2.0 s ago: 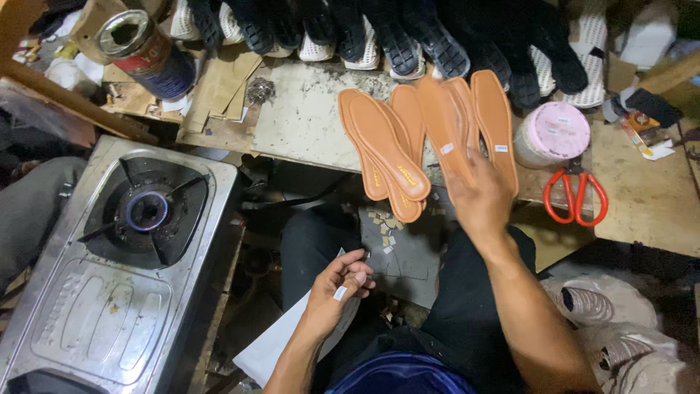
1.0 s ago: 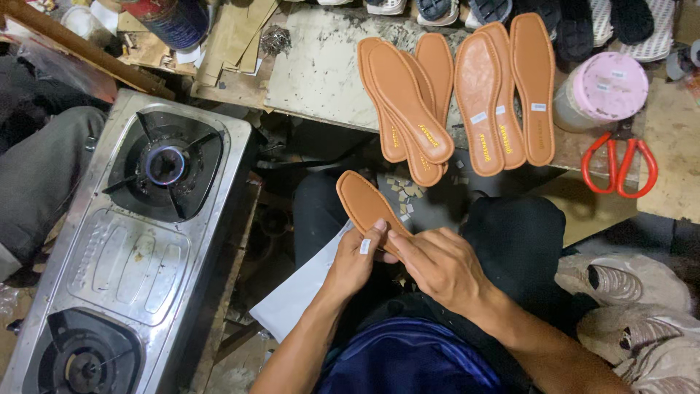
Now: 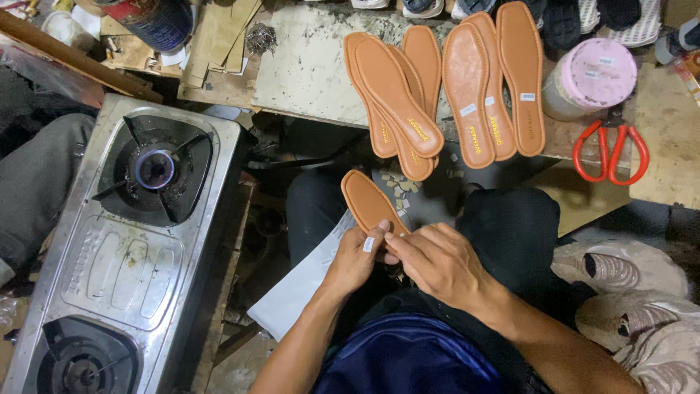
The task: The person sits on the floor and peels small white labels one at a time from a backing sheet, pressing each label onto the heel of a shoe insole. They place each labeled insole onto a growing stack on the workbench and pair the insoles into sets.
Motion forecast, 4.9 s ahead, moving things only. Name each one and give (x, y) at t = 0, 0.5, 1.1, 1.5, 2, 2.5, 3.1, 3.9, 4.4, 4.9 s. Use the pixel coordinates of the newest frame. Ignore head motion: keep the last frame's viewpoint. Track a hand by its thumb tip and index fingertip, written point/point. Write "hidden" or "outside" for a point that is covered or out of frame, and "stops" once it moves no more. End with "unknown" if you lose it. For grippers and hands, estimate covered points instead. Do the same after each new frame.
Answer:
tan insole: (381, 219) (395, 232) (406, 233) (410, 238) (414, 248) (427, 188) (442, 111) (450, 171) stops
small white label: (369, 244) (370, 247) (384, 260) (387, 261) (418, 256) (494, 256) (525, 274) hidden hidden hidden
small white label: hidden (428, 216) (409, 250) (416, 253) (465, 246) (508, 241) (537, 263) hidden hidden hidden
left hand: (383, 222)/(395, 239) (388, 228)/(399, 239) (405, 244)/(413, 255) (410, 247)/(418, 254) (408, 249)/(415, 256) (410, 187)/(407, 167) (397, 102)/(386, 80) unknown
right hand: (405, 259)/(390, 233) (434, 223)/(443, 203) (418, 251)/(417, 230) (424, 256)/(426, 228) (430, 260)/(450, 211) (506, 268)/(531, 238) (532, 283)/(546, 263) outside outside outside

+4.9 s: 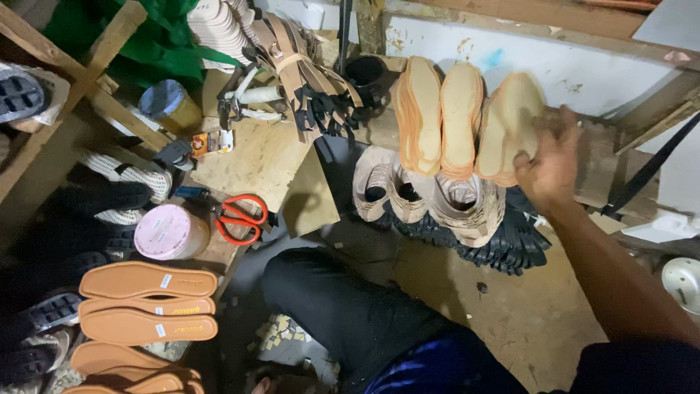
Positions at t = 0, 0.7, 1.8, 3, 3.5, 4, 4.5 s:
tan insole: (514, 126) (331, 393) (310, 341) (352, 337) (380, 319) (381, 319) (375, 311)
tan insole: hidden (505, 123) (505, 123) (505, 123) (521, 111) (549, 97) (531, 106)
small white label: hidden hidden (360, 330) (392, 338) (397, 330) (395, 330) (398, 320)
left hand: outside/(172, 371) (270, 374)/(275, 337) (315, 334)/(306, 325) (346, 335)/(336, 322) (367, 314)/(325, 303) (365, 323)/(330, 308) (363, 319)/(333, 305)
right hand: (522, 153)/(536, 112) outside/(342, 349) (364, 322)/(337, 292) (431, 239)/(427, 209) (502, 160)/(528, 112) (570, 134)/(592, 99) (582, 143)/(597, 106)

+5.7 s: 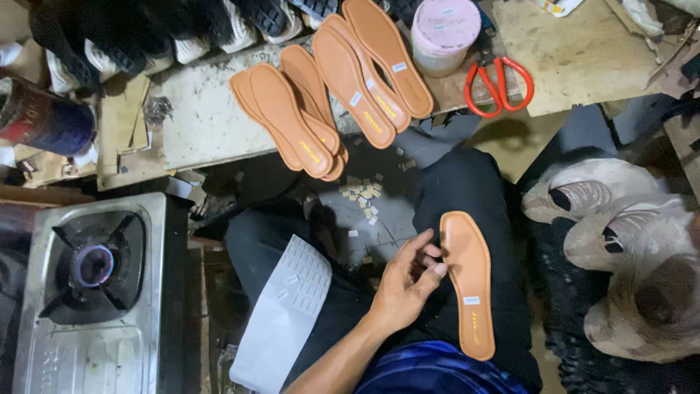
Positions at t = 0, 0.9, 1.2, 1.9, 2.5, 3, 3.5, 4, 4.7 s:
tan insole: (469, 285) (469, 285) (469, 285) outside outside hidden hidden hidden hidden
tan insole: hidden (440, 286) (443, 290) (455, 303) outside hidden hidden hidden hidden
small white label: hidden (448, 311) (450, 310) (461, 320) outside hidden hidden hidden hidden
left hand: (444, 271)/(435, 235) (433, 285)/(435, 274) (436, 291)/(439, 282) (433, 316)/(440, 295) (421, 323)/(429, 301) (437, 315)/(442, 287) (337, 304)/(336, 276) (278, 300)/(277, 281) (350, 291)/(365, 319)

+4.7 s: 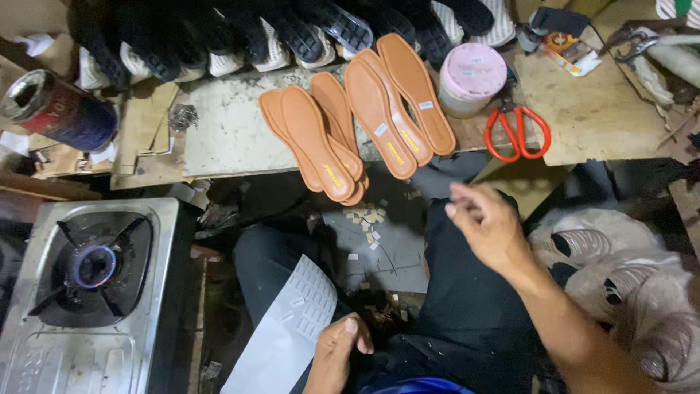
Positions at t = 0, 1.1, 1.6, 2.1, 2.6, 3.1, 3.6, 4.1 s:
labeled tan insole: (378, 118) (369, 109) (366, 113) (356, 122) stops
labeled tan insole: (395, 111) (379, 82) (363, 82) (338, 126) stops
white label backing sheet: (282, 328) (282, 328) (282, 328) (282, 328) (280, 325) (283, 332) (289, 340) (286, 360)
left hand: (349, 319)/(360, 350) (337, 314)/(351, 337) (334, 315)/(347, 337) (250, 305)/(246, 296) (275, 315)/(278, 314) (280, 322)/(282, 325) (296, 334)/(301, 308) (286, 310)/(306, 320)
right hand: (450, 209)/(451, 187) (393, 152)/(385, 125) (398, 159)/(385, 132) (353, 260)/(345, 242) (322, 322)/(313, 303) (311, 320)/(303, 303) (307, 312)/(302, 297) (302, 321)/(295, 310)

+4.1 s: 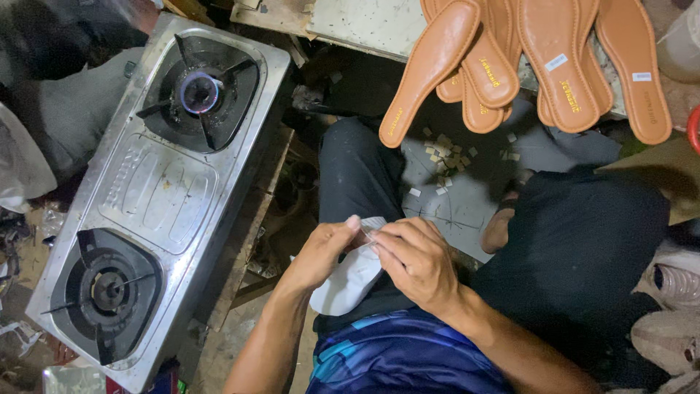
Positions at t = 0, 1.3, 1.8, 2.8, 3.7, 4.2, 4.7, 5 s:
white label backing sheet: (350, 274) (354, 273) (363, 281) (367, 274) (372, 276) (367, 282) stops
left hand: (359, 227)/(371, 244) (380, 220)/(382, 226) (382, 232)/(385, 242) (395, 220)/(395, 208) (402, 222)/(400, 206) (402, 224)/(402, 208) stops
right hand: (378, 247)/(376, 234) (398, 257)/(398, 233) (399, 251)/(390, 235) (408, 254)/(404, 233) (415, 262)/(413, 238) (408, 255)/(385, 247) (407, 249)/(400, 226) (405, 253)/(389, 245)

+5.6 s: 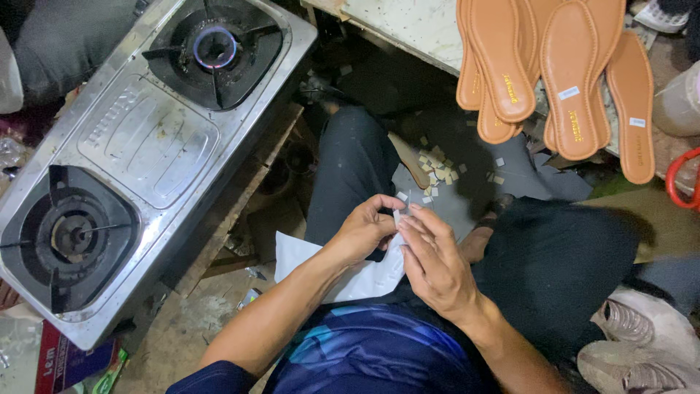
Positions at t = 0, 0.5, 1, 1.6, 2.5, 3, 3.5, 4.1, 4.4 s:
tan insole: (409, 160) (409, 160) (409, 160) (409, 160) (417, 158) (421, 157) (442, 227) (436, 237) (435, 234)
white label backing sheet: (355, 276) (354, 279) (354, 274) (317, 268) stops
small white label: (408, 198) (407, 203) (417, 208) hidden hidden hidden (465, 182) (533, 195) (529, 203)
left hand: (401, 222)/(404, 208) (401, 225)/(404, 211) (393, 217)/(392, 207) (356, 202)/(354, 195) unknown
right hand: (405, 247)/(402, 223) (402, 252)/(399, 228) (412, 254)/(417, 226) (442, 192)/(448, 165) (396, 151)/(404, 135) (427, 167)/(425, 167) (454, 246)/(441, 233) (456, 250)/(529, 205) (450, 249)/(521, 210)

